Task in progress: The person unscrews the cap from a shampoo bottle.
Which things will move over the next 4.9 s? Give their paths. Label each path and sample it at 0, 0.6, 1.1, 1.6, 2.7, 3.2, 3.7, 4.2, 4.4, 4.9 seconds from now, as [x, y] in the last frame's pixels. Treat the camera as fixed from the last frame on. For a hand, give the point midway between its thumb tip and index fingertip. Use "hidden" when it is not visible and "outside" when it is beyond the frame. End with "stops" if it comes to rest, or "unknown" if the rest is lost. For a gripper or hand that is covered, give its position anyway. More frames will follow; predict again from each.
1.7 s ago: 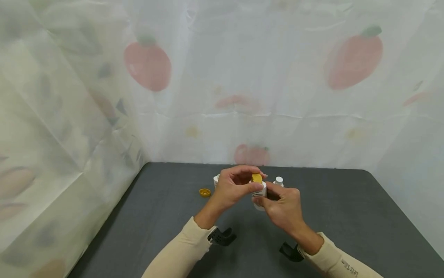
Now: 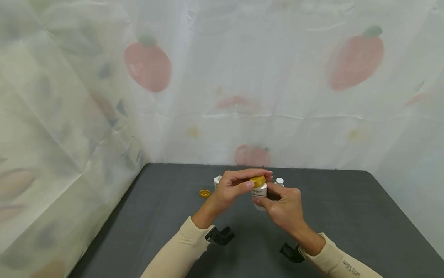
yellow oval bottle cap: [257, 181] [256, 180] [257, 179] [254, 178] [257, 177] [256, 179] [256, 179] [257, 181] [257, 180] [254, 172]

